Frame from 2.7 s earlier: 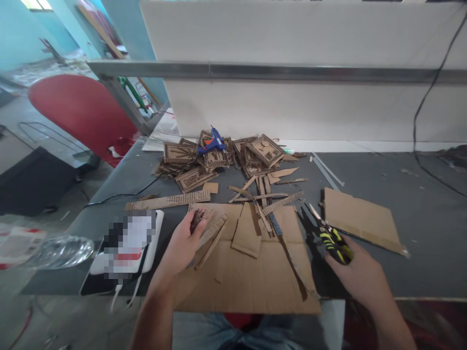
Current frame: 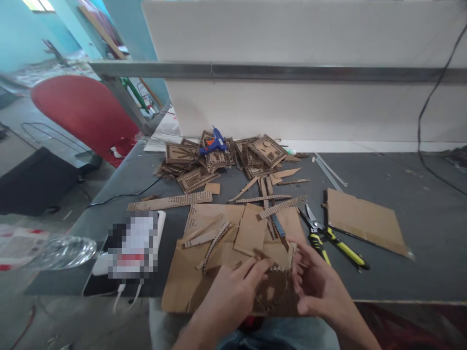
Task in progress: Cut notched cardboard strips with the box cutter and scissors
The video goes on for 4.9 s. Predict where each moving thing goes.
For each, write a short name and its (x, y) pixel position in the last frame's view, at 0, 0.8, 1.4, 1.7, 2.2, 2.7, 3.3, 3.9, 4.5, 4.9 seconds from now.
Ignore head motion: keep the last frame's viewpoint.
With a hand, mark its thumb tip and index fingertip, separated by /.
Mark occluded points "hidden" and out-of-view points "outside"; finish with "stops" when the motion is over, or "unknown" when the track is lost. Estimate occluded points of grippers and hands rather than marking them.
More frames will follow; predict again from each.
notched cardboard strip: (290, 261) (277, 250) (258, 229) (259, 235) (274, 234) (269, 236) (265, 238) (280, 241) (257, 241) (236, 228)
left hand: (257, 276)/(273, 264) (241, 240)/(249, 248) (253, 248)/(252, 263) (259, 258)/(260, 268) (252, 254)/(246, 244) (248, 253)/(242, 242) (236, 245)/(236, 240) (258, 250)/(264, 233) (242, 251)/(251, 259) (235, 235)/(239, 246)
right hand: (304, 313)/(289, 238) (272, 252)/(270, 255) (250, 244)/(257, 243) (252, 243)/(258, 236) (282, 227)/(290, 225) (275, 231)/(285, 231) (277, 234)/(281, 232) (265, 244)/(272, 240) (262, 247)/(266, 243) unknown

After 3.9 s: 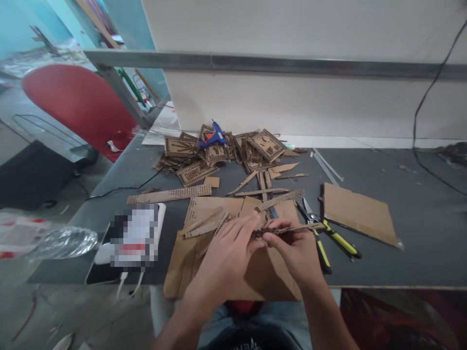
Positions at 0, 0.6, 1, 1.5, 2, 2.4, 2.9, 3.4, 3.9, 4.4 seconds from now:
yellow and black scissors: (321, 228) (321, 228) (321, 228) (321, 228) (321, 228) (318, 232) (320, 229) (308, 236) (273, 231) (262, 220)
notched cardboard strip: (277, 230) (255, 232) (235, 219) (236, 218) (239, 219) (227, 212) (223, 209) (231, 210) (237, 218) (223, 219)
left hand: (257, 239)/(262, 223) (240, 241)/(249, 248) (234, 225)/(238, 236) (232, 223)/(239, 233) (237, 224)/(243, 233) (223, 219)/(233, 229) (227, 210)/(232, 219) (233, 210)/(238, 220) (241, 212)/(241, 225) (231, 205)/(230, 216)

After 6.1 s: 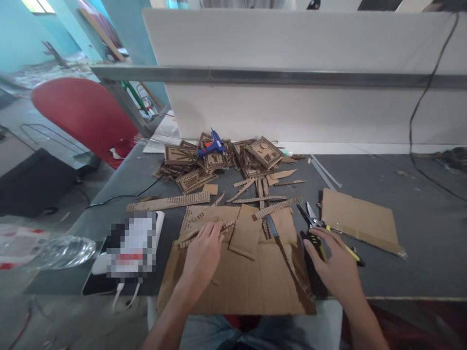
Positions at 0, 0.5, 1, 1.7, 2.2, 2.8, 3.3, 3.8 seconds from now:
bunch of notched cardboard strips: (204, 233) (203, 230) (214, 223) (207, 231) stops
left hand: (221, 234)/(225, 224) (228, 235)/(230, 226) (225, 216)/(227, 210) (206, 152)/(202, 159) (210, 154)/(209, 160) (210, 157)/(207, 161) (208, 172)/(204, 165) (224, 227)/(229, 225)
right hand: (307, 241)/(310, 232) (251, 254)/(248, 241) (258, 249)/(248, 240) (258, 250)/(248, 238) (258, 250)/(248, 239) (258, 250)/(249, 239) (257, 250)/(249, 239) (256, 252)/(249, 245)

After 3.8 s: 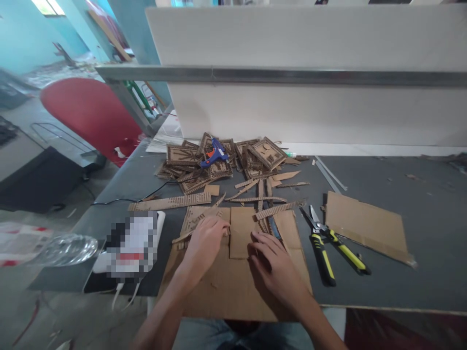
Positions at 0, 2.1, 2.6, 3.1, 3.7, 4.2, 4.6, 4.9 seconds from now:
bunch of notched cardboard strips: (196, 228) (196, 228) (196, 228) (200, 234) (209, 229) (206, 232) (199, 238) (198, 239)
short corrugated cardboard strip: (277, 209) (277, 209) (277, 209) (277, 209) (277, 209) (270, 211) (262, 204) (274, 193)
left hand: (224, 229)/(230, 227) (238, 271)/(244, 264) (224, 270)/(230, 263) (203, 251)/(203, 237) (210, 238)/(212, 224) (204, 243)/(205, 231) (203, 247)/(199, 233) (201, 249)/(198, 231)

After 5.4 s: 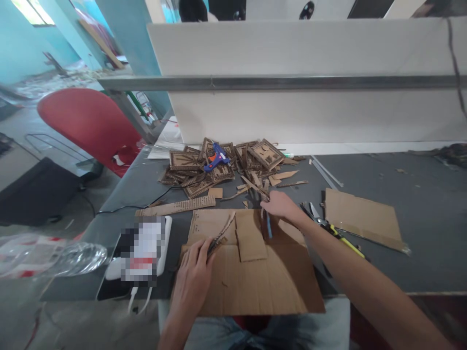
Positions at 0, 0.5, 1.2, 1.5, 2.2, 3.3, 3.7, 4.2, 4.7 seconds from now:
large creased cardboard sheet: (247, 266) (247, 266) (247, 266) (247, 266) (244, 254) (243, 249) stops
bunch of notched cardboard strips: (216, 242) (217, 244) (222, 250) (230, 249) (225, 236) (281, 237) (286, 238) (277, 223) (281, 214)
long cardboard strip with blue patch: (269, 225) (275, 201) hidden hidden hidden hidden hidden hidden hidden
short corrugated cardboard strip: (257, 189) (256, 187) (266, 182) stops
left hand: (212, 254)/(212, 239) (217, 252)/(214, 243) (220, 260)/(217, 249) (231, 256)/(227, 246) (229, 236)/(226, 241) (279, 250)/(284, 224) (288, 245)/(289, 242) (275, 215)/(274, 216) (277, 225)/(273, 206)
right hand: (264, 203)/(269, 206) (272, 188)/(268, 188) (279, 194)/(277, 195) (271, 228)/(266, 226) (282, 292)/(270, 271) (278, 241)/(275, 223) (306, 222)/(295, 216) (288, 221)/(281, 220) (285, 210)/(284, 205)

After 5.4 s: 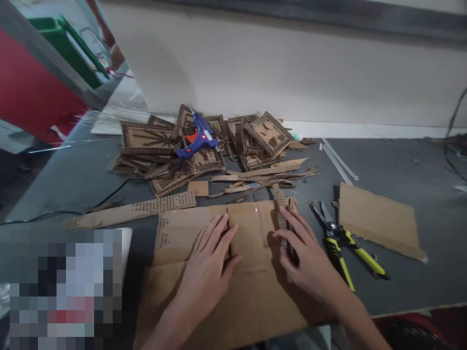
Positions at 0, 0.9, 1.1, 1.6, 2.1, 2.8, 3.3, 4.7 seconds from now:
blue glue gun: (201, 136) (200, 135) (200, 134) (279, 133) (332, 147) (329, 162) (308, 165) (392, 168)
small cardboard rectangle: (247, 236) (248, 246) (241, 245) (245, 252) (241, 246) (244, 233) (247, 233) (255, 232)
bunch of notched cardboard strips: (286, 224) (323, 247) stops
left hand: (235, 253)/(238, 228) (190, 161)/(183, 146) (189, 154)/(186, 146) (249, 171)/(252, 156) (242, 236)/(240, 211) (239, 243)/(239, 197) (247, 223)/(237, 195) (241, 230)/(236, 241)
right hand: (285, 248)/(274, 240) (260, 268)/(255, 250) (254, 266)/(248, 250) (266, 180)/(257, 173) (308, 164)/(306, 167) (308, 171)/(313, 182) (290, 182)/(306, 183) (366, 168)/(342, 181)

